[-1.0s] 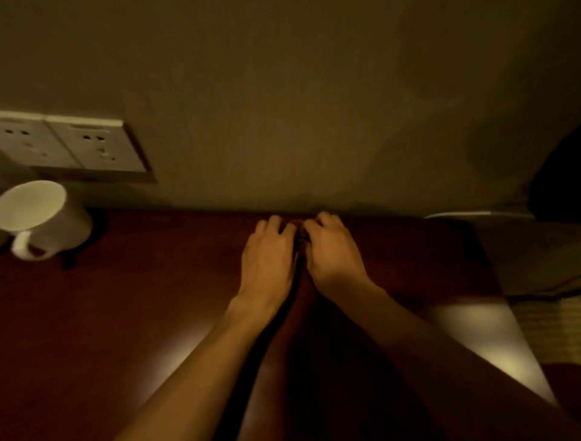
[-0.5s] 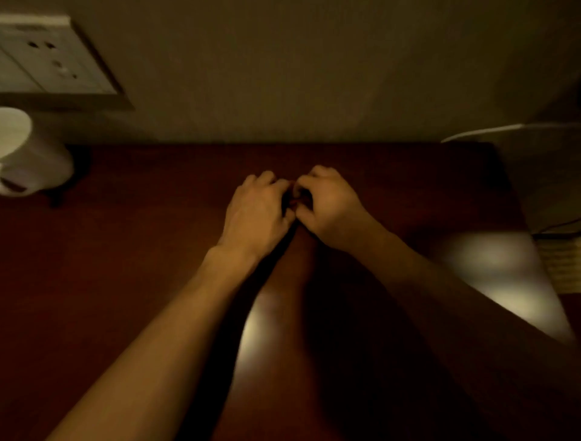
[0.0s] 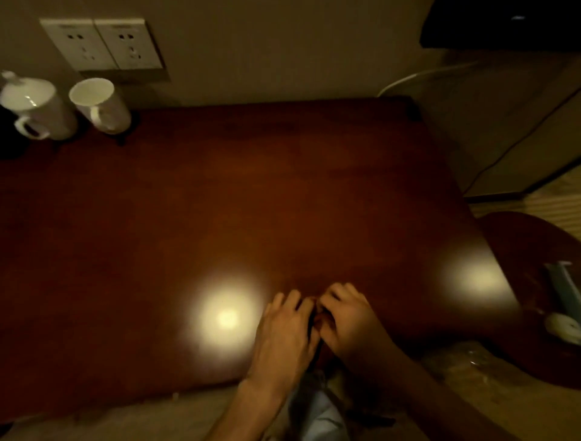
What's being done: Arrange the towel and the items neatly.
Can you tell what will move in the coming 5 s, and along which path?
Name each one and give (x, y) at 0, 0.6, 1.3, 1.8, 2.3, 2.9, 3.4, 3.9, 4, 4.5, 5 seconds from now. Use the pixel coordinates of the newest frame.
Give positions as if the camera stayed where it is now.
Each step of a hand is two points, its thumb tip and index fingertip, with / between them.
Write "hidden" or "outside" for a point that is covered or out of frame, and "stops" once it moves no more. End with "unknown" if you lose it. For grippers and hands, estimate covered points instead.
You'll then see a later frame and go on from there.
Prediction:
dark red towel: (318, 314) (337, 233) (331, 112) (395, 233) (456, 303) (414, 131) (415, 131) (478, 278) (495, 317) (521, 321) (476, 294)
left hand: (315, 317)/(315, 305) (334, 243)/(335, 227) (326, 112)/(324, 109) (393, 230)/(388, 218) (457, 309)/(451, 286) (411, 135)/(409, 125) (411, 129)/(408, 124) (479, 278)/(472, 261) (499, 320)/(490, 300) (511, 330)/(514, 302) (476, 318)/(466, 289)
right hand: (318, 316)/(316, 309) (345, 237)/(337, 235) (336, 110)/(330, 107) (397, 224)/(389, 217) (464, 304)/(451, 294) (423, 135)/(412, 130) (422, 131)/(414, 129) (482, 275)/(471, 267) (500, 317)/(487, 306) (532, 320)/(515, 307) (484, 313)/(474, 280)

